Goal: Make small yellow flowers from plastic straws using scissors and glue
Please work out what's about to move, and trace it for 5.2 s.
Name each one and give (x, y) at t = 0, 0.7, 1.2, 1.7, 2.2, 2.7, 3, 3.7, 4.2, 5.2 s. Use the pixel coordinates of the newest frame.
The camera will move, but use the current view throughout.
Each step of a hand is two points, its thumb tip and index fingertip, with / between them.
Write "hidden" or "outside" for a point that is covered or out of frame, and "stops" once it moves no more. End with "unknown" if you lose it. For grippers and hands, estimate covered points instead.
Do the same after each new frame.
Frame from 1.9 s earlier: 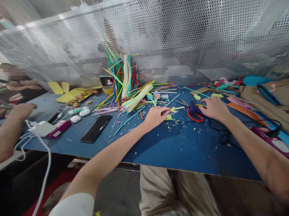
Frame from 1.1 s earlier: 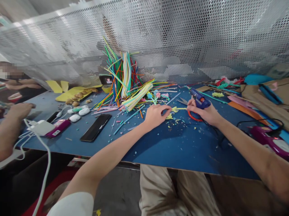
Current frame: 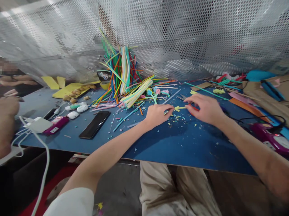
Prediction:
blue hot glue gun: (209, 97) (221, 106) stops
yellow straw flower stem: (179, 109) (177, 110) (176, 105) (173, 98) (177, 103) stops
left hand: (172, 109)/(173, 110) (173, 112)/(174, 112) (170, 107)/(170, 107) (166, 101)/(166, 102) (169, 104)/(170, 104) (170, 105)/(170, 105) (171, 107)/(172, 105) stops
right hand: (189, 106)/(187, 102) (181, 109)/(179, 110) (202, 93)/(199, 94) (224, 83)/(219, 89) (188, 103)/(186, 99) (187, 104)/(186, 104) (188, 104)/(186, 105) (187, 105)/(186, 107) (182, 110)/(182, 106) (184, 107)/(185, 107)

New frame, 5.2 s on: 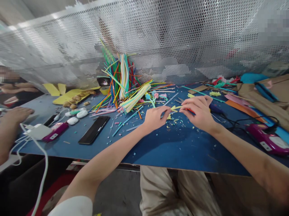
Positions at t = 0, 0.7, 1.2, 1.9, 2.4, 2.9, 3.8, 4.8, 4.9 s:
blue hot glue gun: (216, 109) (216, 109) (211, 106) (216, 106) (223, 107) stops
scissors with red and yellow handles: (190, 110) (190, 110) (190, 110) (190, 110) (190, 108) (191, 107) (197, 101) (193, 100) (193, 100)
right hand: (182, 111)/(182, 110) (207, 92)/(206, 96) (212, 109)/(215, 107) (204, 101)/(205, 99) (195, 113)/(197, 110) unknown

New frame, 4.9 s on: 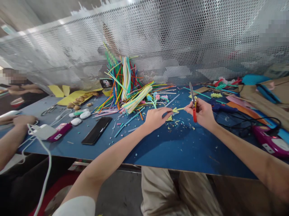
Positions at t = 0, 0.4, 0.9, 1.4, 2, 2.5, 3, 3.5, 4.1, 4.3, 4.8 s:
scissors with red and yellow handles: (194, 102) (194, 100) (191, 104) (186, 109) (183, 108) (184, 106) (183, 108) (183, 109) (188, 105) (186, 107) (185, 107)
yellow straw flower stem: (177, 110) (176, 110) (171, 103) (169, 100) (169, 100) (168, 98) (170, 99) stops
left hand: (172, 113)/(172, 111) (172, 113)/(172, 111) (166, 106)/(165, 106) (164, 104)/(162, 105) (162, 105)/(163, 105) (162, 104)/(162, 106) (164, 104)/(164, 105) (166, 105)/(165, 107) (165, 105)/(165, 104) (164, 106)/(165, 103) (163, 106)/(165, 104)

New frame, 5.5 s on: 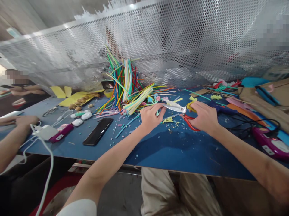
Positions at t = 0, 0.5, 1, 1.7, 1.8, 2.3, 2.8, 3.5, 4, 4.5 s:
blue hot glue gun: (223, 109) (223, 109) (223, 109) (223, 109) (223, 109) (223, 109) (223, 109) (223, 109) (216, 110) (216, 107)
scissors with red and yellow handles: (184, 110) (188, 109) (195, 110) (189, 111) (190, 108) (191, 114) stops
yellow straw flower stem: (172, 103) (172, 103) (176, 112) (177, 112) (176, 109) (177, 112) (178, 114) (177, 115) (176, 113) (176, 113)
left hand: (165, 108)/(165, 107) (166, 107)/(166, 106) (168, 112)/(170, 112) (170, 114)/(171, 113) (169, 112)/(170, 111) (171, 113)/(171, 113) (172, 115)/(172, 115) (172, 116)/(173, 115) (171, 114)/(171, 114) (171, 113)/(170, 113)
right hand: (184, 114)/(191, 112) (184, 113)/(195, 114) (189, 119)/(198, 113) (184, 119)/(192, 115) (186, 114)/(193, 113) (190, 112)/(191, 110) (189, 116)/(186, 117) (186, 116)/(184, 119) (216, 104)/(226, 99) (219, 109)/(219, 104)

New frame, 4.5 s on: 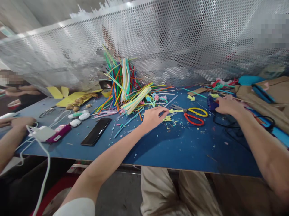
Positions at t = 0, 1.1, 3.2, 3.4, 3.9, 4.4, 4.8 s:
blue hot glue gun: (214, 105) hidden (201, 98) (197, 108) (194, 110) stops
yellow straw flower stem: (174, 112) (174, 112) (171, 106) (171, 106) (171, 105) (171, 105) (173, 107)
left hand: (169, 112)/(168, 112) (169, 113)/(170, 112) (165, 107)/(165, 107) stops

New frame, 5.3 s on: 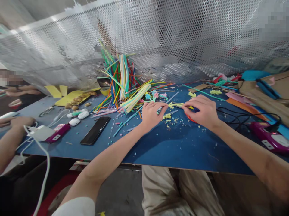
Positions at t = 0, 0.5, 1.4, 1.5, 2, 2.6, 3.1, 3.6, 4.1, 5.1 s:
yellow straw flower stem: (174, 105) (174, 107) (174, 107) (174, 107) (175, 108) (177, 110) (177, 110) (176, 109) (175, 109) (176, 111)
left hand: (167, 107)/(167, 107) (169, 108)/(169, 108) (169, 108)/(169, 108) (169, 108)/(169, 108) (169, 109)/(169, 108) (171, 111)/(171, 110) (170, 111)/(171, 110) (169, 110)/(170, 109) (170, 112)/(170, 108) (171, 112)/(172, 111)
right hand: (184, 107)/(183, 108) (181, 110)/(180, 112) (180, 110)/(180, 111) (179, 111)/(180, 111) (185, 109)/(187, 110) (183, 111)/(184, 113) (183, 110)/(183, 114) (185, 111)/(185, 107) (184, 110)/(183, 110) (182, 112)/(180, 111)

